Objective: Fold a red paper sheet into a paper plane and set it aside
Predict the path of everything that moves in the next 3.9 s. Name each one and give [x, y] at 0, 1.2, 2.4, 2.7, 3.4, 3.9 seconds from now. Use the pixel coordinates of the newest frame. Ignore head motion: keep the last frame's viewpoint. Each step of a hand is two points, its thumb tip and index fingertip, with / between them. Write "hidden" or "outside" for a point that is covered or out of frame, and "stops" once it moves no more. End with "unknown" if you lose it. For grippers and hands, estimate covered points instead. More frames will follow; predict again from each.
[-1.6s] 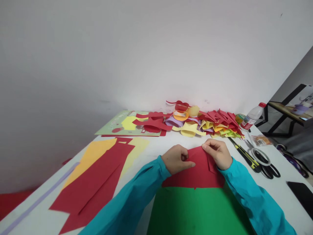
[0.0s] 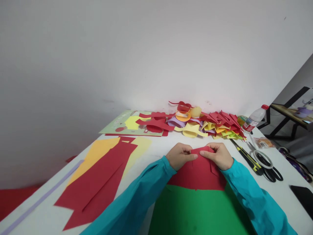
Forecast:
red folded paper plane: [199, 172] [203, 168] [205, 163] [201, 170] [198, 171] [201, 169]
left hand: [200, 157]/[188, 160] [197, 159]/[192, 159] [195, 153]/[193, 159] [198, 159]/[191, 158] [197, 155]/[186, 159] [195, 157]/[193, 156]
right hand: [199, 153]/[203, 155] [204, 147]/[209, 152] [209, 141]/[208, 141] [201, 151]/[207, 156] [202, 151]/[204, 154] [204, 147]/[208, 152]

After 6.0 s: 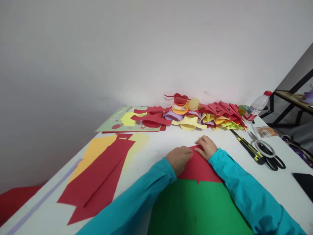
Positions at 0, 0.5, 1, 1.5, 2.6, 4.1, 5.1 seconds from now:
red folded paper plane: [198, 167] [198, 167] [199, 167] [205, 167] [203, 166] [203, 166] [198, 167]
left hand: [184, 161]/[192, 158] [186, 168]/[193, 162] [190, 167]/[192, 164] [202, 169]/[204, 155] [205, 170]/[204, 157] [206, 169]/[204, 152] [191, 154]/[196, 155]
right hand: [195, 149]/[195, 144] [194, 149]/[196, 145] [194, 148]/[196, 144] [206, 159]/[207, 153] [205, 163]/[208, 169] [206, 159]/[204, 157] [206, 161]/[204, 157]

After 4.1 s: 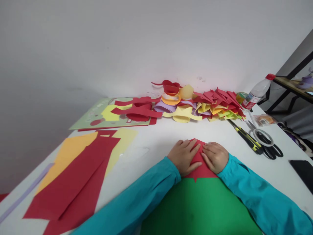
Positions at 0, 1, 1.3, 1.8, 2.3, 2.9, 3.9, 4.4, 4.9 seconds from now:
red folded paper plane: [200, 161] [194, 162] [194, 163] [193, 170] [199, 176] [197, 171] [203, 158] [202, 160] [200, 154]
left hand: [202, 164]/[200, 145] [186, 149]/[191, 149] [187, 153]/[189, 153] [191, 151]/[188, 138] [189, 157]/[190, 148] [190, 152]/[189, 149] [182, 139]/[184, 137] [184, 142]/[187, 140] [184, 142]/[184, 140]
right hand: [203, 154]/[200, 151] [202, 156]/[200, 151] [203, 154]/[200, 151] [201, 159]/[197, 153] [200, 161]/[195, 147] [210, 150]/[213, 134] [215, 156]/[208, 151] [219, 157]/[208, 152] [213, 150]/[211, 146]

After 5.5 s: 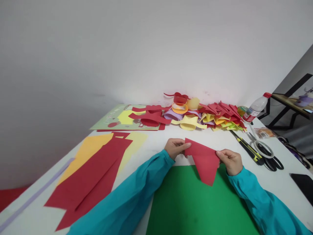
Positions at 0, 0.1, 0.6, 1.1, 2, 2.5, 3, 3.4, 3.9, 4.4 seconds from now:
red folded paper plane: [204, 160] [205, 160] [208, 161] [211, 145] [209, 158] [210, 158] [209, 154] [206, 151] [203, 144] [203, 144]
left hand: [192, 144]/[189, 148] [192, 144]/[189, 148] [194, 144]/[191, 141] [194, 147]/[192, 147] [200, 156]/[200, 158] [201, 159]/[201, 159] [200, 158]/[199, 156] [198, 154]/[196, 152] [195, 149]/[193, 147] [195, 149]/[192, 147]
right hand: [216, 152]/[216, 157] [217, 151]/[216, 157] [215, 152]/[214, 149] unknown

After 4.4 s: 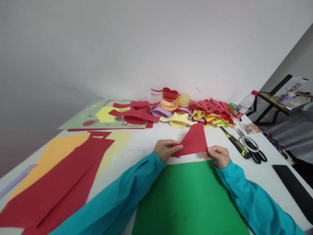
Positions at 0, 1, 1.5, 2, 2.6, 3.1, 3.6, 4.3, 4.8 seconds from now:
red folded paper plane: [194, 142] [199, 139] [197, 150] [192, 176] [194, 184] [193, 182] [191, 179] [192, 172] [191, 171]
left hand: [185, 147]/[183, 145] [185, 145]/[182, 149] [177, 140]/[179, 138] [184, 155]/[185, 151] [187, 162]/[189, 150] [186, 163]/[189, 151] [185, 160]/[187, 150] [183, 148]/[183, 144] [183, 147]/[185, 144]
right hand: [208, 150]/[207, 152] [209, 145]/[209, 145] [209, 153]/[209, 148] unknown

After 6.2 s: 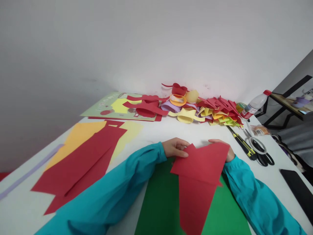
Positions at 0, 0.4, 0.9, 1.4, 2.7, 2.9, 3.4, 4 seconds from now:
red folded paper plane: [200, 175] [189, 171] [190, 172] [190, 168] [189, 167] [190, 167] [191, 167] [190, 169]
left hand: [188, 157]/[194, 152] [189, 154]/[194, 144] [181, 164]/[185, 162] [181, 162]/[186, 160] [180, 154]/[186, 146] [181, 156]/[186, 152] [181, 156]/[186, 153] [182, 151]/[182, 148]
right hand: [212, 147]/[208, 143] [206, 158]/[203, 155] [197, 173]/[194, 161] [197, 166]/[193, 156] [198, 156]/[198, 156] [199, 157]/[200, 153] [200, 158]/[201, 156] [198, 150]/[201, 153]

